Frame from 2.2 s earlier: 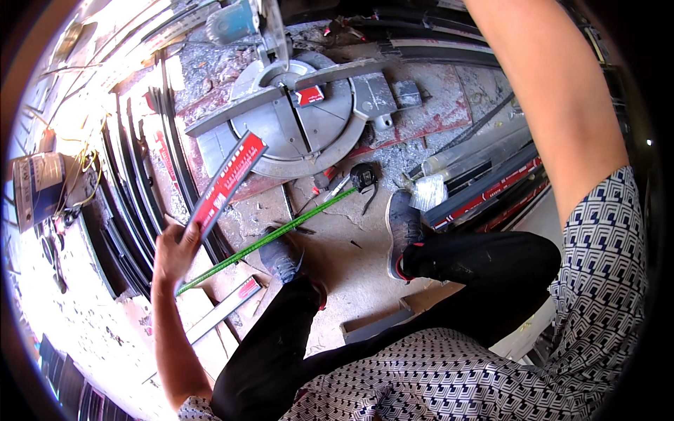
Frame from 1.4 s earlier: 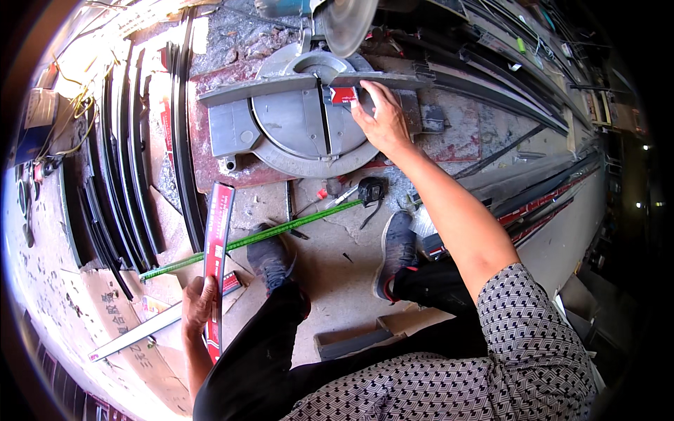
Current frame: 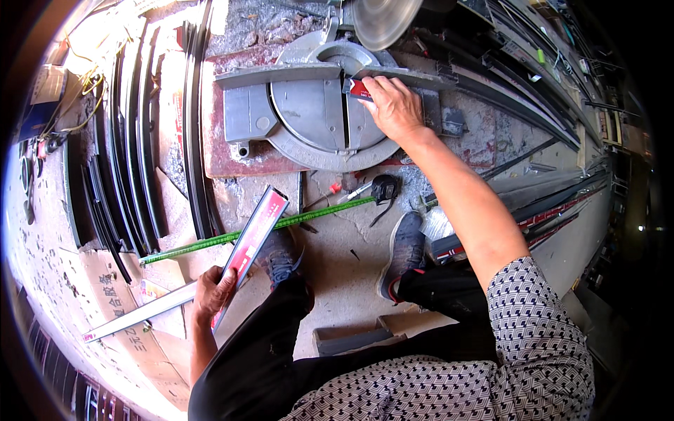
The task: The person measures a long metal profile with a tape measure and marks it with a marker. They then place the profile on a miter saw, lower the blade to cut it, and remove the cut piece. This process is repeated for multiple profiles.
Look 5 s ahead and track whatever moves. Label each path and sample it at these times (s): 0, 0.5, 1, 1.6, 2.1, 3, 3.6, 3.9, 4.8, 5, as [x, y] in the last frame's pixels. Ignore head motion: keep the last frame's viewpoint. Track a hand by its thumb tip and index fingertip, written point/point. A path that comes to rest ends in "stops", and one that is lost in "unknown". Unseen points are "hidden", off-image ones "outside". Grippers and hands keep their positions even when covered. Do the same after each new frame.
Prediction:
short metal profile with red film: [243, 256] [244, 257] [245, 258] [227, 278] [185, 318] stops
small red metal offcut: [360, 89] [369, 105] [431, 133] hidden hidden hidden hidden hidden hidden hidden
long dark metal profile with red film: [191, 124] [191, 124] [191, 124] [191, 124] [191, 124] [191, 124] [185, 140] [184, 136] [196, 133] [189, 140]
long dark metal profile with red film: [199, 124] [199, 124] [199, 124] [199, 124] [199, 124] [199, 124] [193, 138] [193, 133] [206, 123] [210, 122]
left hand: [233, 269]/[227, 283] [234, 270]/[226, 285] [234, 272]/[230, 288] [225, 287]/[221, 303] [202, 317]/[189, 311] [177, 261]/[175, 269] [210, 207]/[198, 214] [211, 211]/[208, 213] [240, 216]/[219, 197] [225, 213]/[225, 198]
right hand: [366, 102]/[367, 80] [385, 115]/[374, 93] [428, 147]/[435, 143] [440, 144]/[437, 140] [392, 195]/[390, 192] [366, 213]/[357, 192] [361, 222]/[356, 211] [359, 224]/[355, 214] [223, 207]/[243, 199] [231, 203]/[244, 201]

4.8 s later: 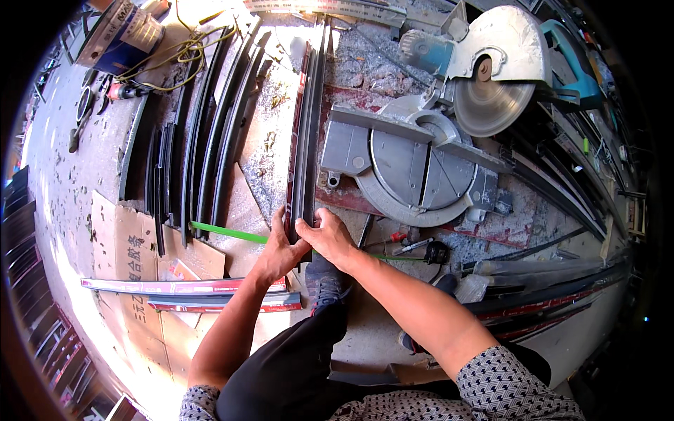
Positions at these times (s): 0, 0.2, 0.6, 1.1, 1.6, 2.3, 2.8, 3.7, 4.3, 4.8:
long dark metal profile with red film: [299, 147] [296, 151] [291, 153] [284, 165] [284, 175] [284, 183] stops
long dark metal profile with red film: [311, 142] [315, 143] [322, 142] [315, 159] [311, 169] [300, 178] stops
left hand: [311, 235]/[292, 211] [301, 228]/[301, 214] [301, 227]/[297, 228] [281, 221]/[301, 233] [275, 209]/[302, 227] [275, 203]/[306, 218] [276, 204]/[310, 224] [278, 206]/[313, 224] stops
right hand: [296, 221]/[312, 221] [305, 220]/[314, 223] [314, 226]/[317, 218] [306, 229]/[311, 229] [305, 225]/[320, 231] [295, 223]/[313, 228] [292, 220]/[314, 227] [290, 226]/[313, 231] stops

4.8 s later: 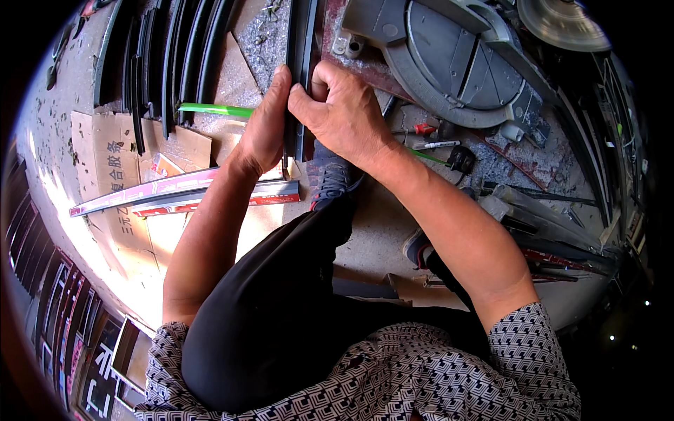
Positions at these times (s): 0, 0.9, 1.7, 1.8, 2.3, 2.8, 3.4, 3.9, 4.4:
long dark metal profile with red film: [294, 47] [297, 50] [310, 47] [311, 48] [312, 52] [315, 41] [311, 30] [298, 21] outside
long dark metal profile with red film: [306, 44] [309, 47] [323, 45] [323, 45] [332, 46] [337, 36] [328, 27] [309, 16] outside
left hand: [278, 70]/[325, 90] [282, 70]/[318, 89] [307, 67]/[333, 93] [309, 68]/[333, 95] [327, 69]/[327, 97] [337, 75]/[323, 106] [358, 53]/[329, 81] [314, 68]/[310, 82] [334, 112]/[337, 108]
right hand: [294, 94]/[325, 102] [294, 93]/[326, 105] [307, 97]/[330, 105] [305, 103]/[333, 106] [308, 112]/[324, 95] [304, 119]/[332, 101] [305, 116]/[325, 103] [303, 106]/[327, 108] outside

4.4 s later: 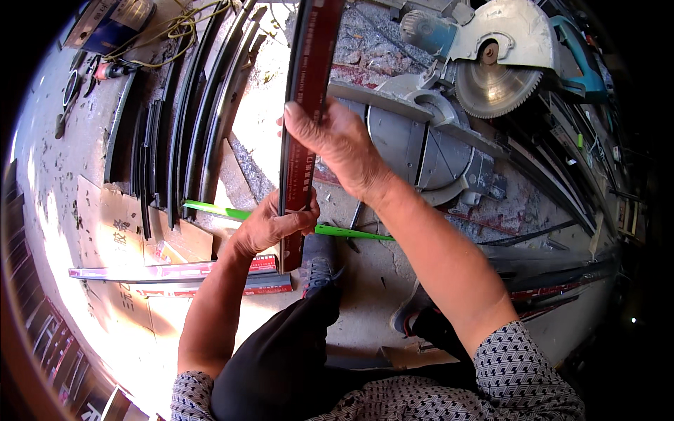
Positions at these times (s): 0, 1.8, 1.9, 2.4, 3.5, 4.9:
long dark metal profile with red film: [292, 89] [427, 55] [429, 53] [344, 57] [360, 71] [386, 165]
long dark metal profile with red film: [313, 79] [442, 19] [443, 18] [328, 42] [337, 57] [388, 155]
left hand: [312, 219]/[314, 215] [302, 196]/[302, 180] [308, 188]/[306, 174] [343, 118]/[344, 96] [363, 103]/[362, 90] [288, 137]/[292, 132]
right hand: [293, 112]/[290, 119] [363, 51]/[374, 57] [368, 48]/[383, 51] outside unknown

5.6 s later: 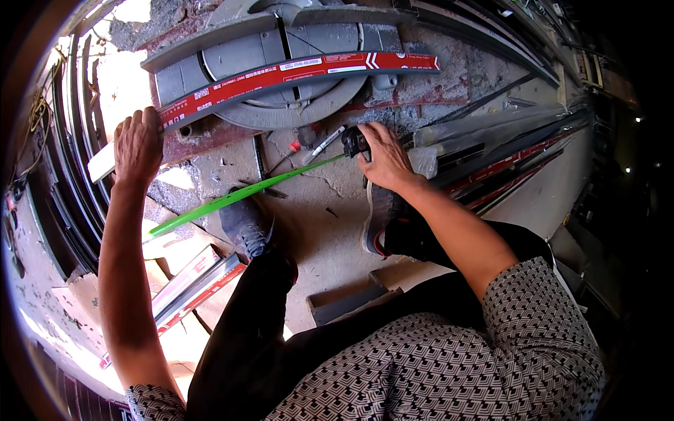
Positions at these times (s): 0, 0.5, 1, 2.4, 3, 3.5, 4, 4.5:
long dark metal profile with red film: [258, 95] [256, 99] hidden [217, 92] [219, 122] [207, 120] [210, 136] [194, 175]
long dark metal profile with red film: [261, 79] [259, 86] [249, 88] [240, 96] [233, 102] [232, 85] [233, 56] [219, 58]
left hand: [154, 127]/[152, 122] [148, 142]/[141, 110] [180, 167]/[163, 153] [143, 153]/[149, 149] [146, 157]/[145, 136] [140, 148]/[154, 135] [110, 177]/[125, 156] [97, 245]/[107, 234]
right hand: [361, 154]/[364, 125] [362, 157]/[351, 127] [368, 163]/[353, 131] [318, 92]/[309, 69] [313, 78]/[318, 79] [299, 70]/[306, 77] [311, 58]/[304, 51] [368, 164]/[363, 133]

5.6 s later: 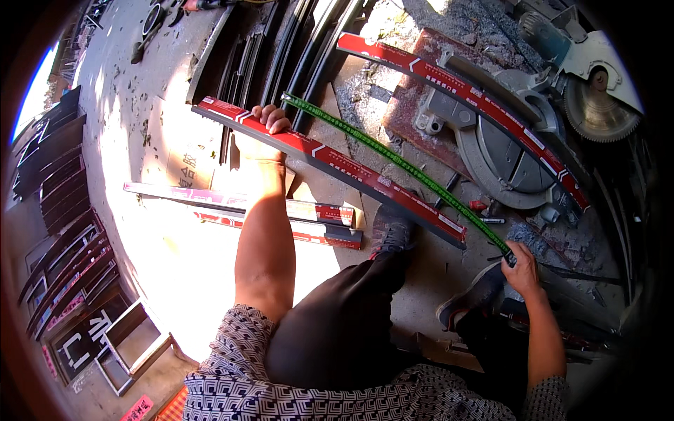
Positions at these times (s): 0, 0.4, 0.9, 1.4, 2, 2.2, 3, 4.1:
black tape measure with green blade: [511, 258] [506, 251] [499, 249] [495, 247] [492, 238] [492, 238] [489, 234] [485, 231]
long dark metal profile with red film: [332, 163] [334, 160] [336, 159] [358, 169] [348, 154] [349, 153] [340, 146] [333, 144]
left hand: [246, 110]/[253, 115] [249, 105]/[267, 114] [251, 103]/[274, 108] [248, 106]/[248, 115] [218, 95]/[220, 109] [210, 97]/[219, 108] [212, 101]/[224, 112] [208, 109]/[222, 117]
right hand: [505, 260]/[508, 241] [500, 253]/[502, 232] [493, 251]/[495, 229] [486, 250]/[491, 225] [489, 239]/[494, 217] [488, 235]/[494, 215] [487, 234]/[493, 218] [485, 230]/[492, 212]

